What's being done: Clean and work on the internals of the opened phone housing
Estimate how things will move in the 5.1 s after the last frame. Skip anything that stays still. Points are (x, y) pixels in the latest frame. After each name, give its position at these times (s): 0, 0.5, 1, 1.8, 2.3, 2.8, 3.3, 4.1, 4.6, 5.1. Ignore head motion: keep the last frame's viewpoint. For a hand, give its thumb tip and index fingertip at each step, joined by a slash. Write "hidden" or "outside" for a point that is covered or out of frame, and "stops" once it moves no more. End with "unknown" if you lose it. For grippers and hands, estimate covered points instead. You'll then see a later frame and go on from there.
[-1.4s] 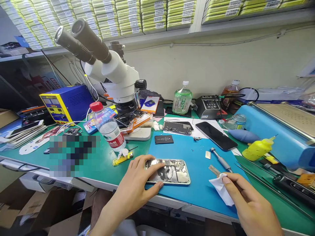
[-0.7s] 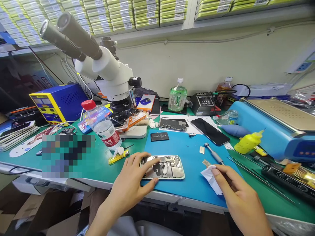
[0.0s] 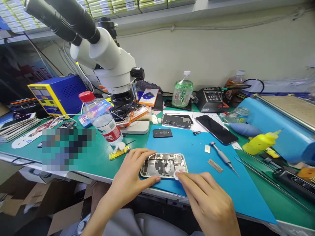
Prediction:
opened white phone housing: (164, 165) (162, 164) (163, 166) (162, 171) (165, 167) (172, 171) (172, 167) (173, 165) (172, 165) (173, 163)
white cleaning cloth: (179, 174) (179, 167) (254, 184) (241, 182) (259, 178) (261, 180) (264, 181) stops
grey precision screwdriver: (223, 158) (223, 158) (223, 158) (223, 158) (223, 158) (243, 157) (219, 163) (228, 169) stops
grey precision screwdriver: hidden hidden hidden hidden hidden hidden hidden hidden (291, 158) (217, 172)
left hand: (156, 173)/(156, 153) (156, 175)/(150, 144) (153, 173)/(152, 147) (158, 157)/(160, 159) (164, 157)/(158, 145) (160, 189)/(165, 157) (165, 184)/(168, 155) (164, 179)/(165, 158) (163, 178)/(160, 155) (167, 178)/(161, 168)
right hand: (186, 178)/(176, 174) (183, 174)/(174, 170) (255, 174)/(253, 168) (256, 183)/(252, 173) (283, 176)/(263, 165) (234, 151)/(230, 149) (217, 164)/(210, 156) (286, 156)/(294, 169) (290, 156)/(284, 150) (218, 172)/(213, 167)

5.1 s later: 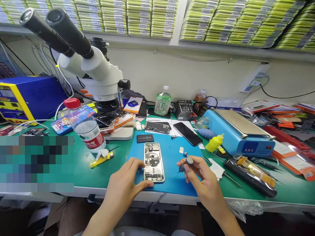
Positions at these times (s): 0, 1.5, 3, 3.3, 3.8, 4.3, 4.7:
grey precision screwdriver: (185, 165) hidden (159, 161) (158, 160) (158, 159) (155, 161) (156, 159)
right hand: (186, 164)/(183, 161) (258, 167)/(258, 162) (159, 166)/(161, 148) (158, 164)/(158, 147) (158, 164)/(159, 147) (159, 165)/(153, 150) (160, 165)/(157, 146)

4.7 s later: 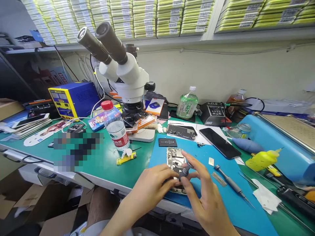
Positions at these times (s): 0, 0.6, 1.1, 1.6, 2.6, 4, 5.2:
grey precision screwdriver: (184, 171) (195, 170) (193, 174) (192, 175) (187, 178) (202, 175) (202, 176)
left hand: (175, 180)/(181, 181) (176, 180)/(176, 184) (162, 160)/(163, 172) (164, 161)/(163, 177) (164, 160)/(162, 175) (175, 172)/(175, 183) (180, 181)/(181, 185)
right hand: (188, 179)/(185, 157) (195, 174)/(199, 157) (191, 181)/(193, 161) (191, 182)/(193, 161) (191, 185)/(187, 166) (198, 178)/(204, 160) (196, 177)/(206, 159)

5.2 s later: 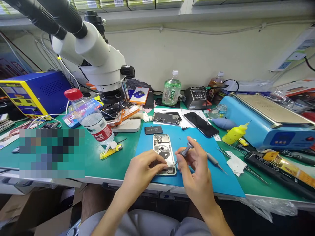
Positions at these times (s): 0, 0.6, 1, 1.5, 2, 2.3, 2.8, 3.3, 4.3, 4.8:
grey precision screwdriver: (184, 154) (186, 157) (183, 159) (181, 163) (186, 155) (183, 156) (200, 154) (200, 157) (203, 158) (194, 154)
left hand: (166, 163)/(166, 166) (164, 162)/(165, 166) (163, 160)/(164, 164) (159, 155)/(160, 164) (165, 161)/(164, 165) (169, 163)/(170, 166) (164, 158)/(163, 165) (178, 133)/(175, 131) (178, 130)/(176, 126) (161, 142)/(163, 144)
right hand: (179, 156)/(187, 138) (182, 159)/(187, 142) (176, 162)/(180, 146) (181, 165)/(178, 149) (183, 156)/(188, 139) (182, 156)/(188, 141) (204, 152)/(212, 141) (206, 149)/(206, 139) (212, 149)/(209, 140) (196, 148)/(192, 138)

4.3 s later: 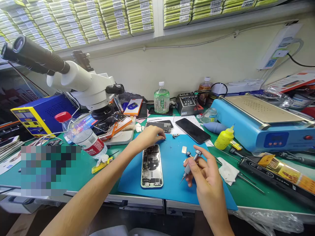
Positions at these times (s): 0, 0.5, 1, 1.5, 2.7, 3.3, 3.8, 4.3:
opened white phone housing: (152, 166) (152, 166) (152, 166) (152, 166) (135, 162) (135, 158) stops
white cleaning cloth: (228, 171) (228, 171) (228, 171) (228, 171) (228, 171) (228, 171) (228, 158) (228, 156)
grey precision screwdriver: (190, 166) (182, 162) (178, 168) (182, 173) stops
small black phone component: hidden hidden (151, 179) (130, 168) (122, 165) (154, 176) (151, 179) (149, 182)
left hand: (167, 138)/(166, 134) (146, 152)/(149, 154) (152, 182)/(155, 177) (130, 169)/(132, 168) (124, 167)/(124, 161) (152, 179)/(159, 172) (148, 180)/(154, 176) (148, 183)/(152, 182)
right hand: (190, 156)/(193, 146) (178, 157)/(177, 146) (172, 163)/(169, 151) (166, 175)/(165, 168) (197, 170)/(192, 158) (223, 162)/(224, 163) (220, 153)/(220, 153) (213, 153)/(217, 152)

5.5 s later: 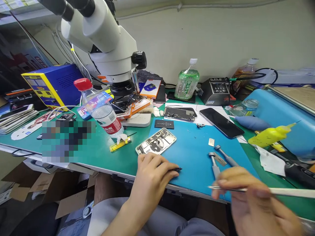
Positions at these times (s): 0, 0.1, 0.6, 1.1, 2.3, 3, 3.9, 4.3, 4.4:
long metal tweezers: hidden (252, 187) (230, 186) (220, 187) (221, 185) (221, 180) (219, 173) (222, 176) (221, 176)
left hand: (177, 170)/(180, 166) (175, 169)/(178, 166) (174, 167)/(176, 168) (167, 167)/(174, 167) (167, 167)/(174, 168) (166, 168)/(174, 169) (168, 169)/(174, 168) stops

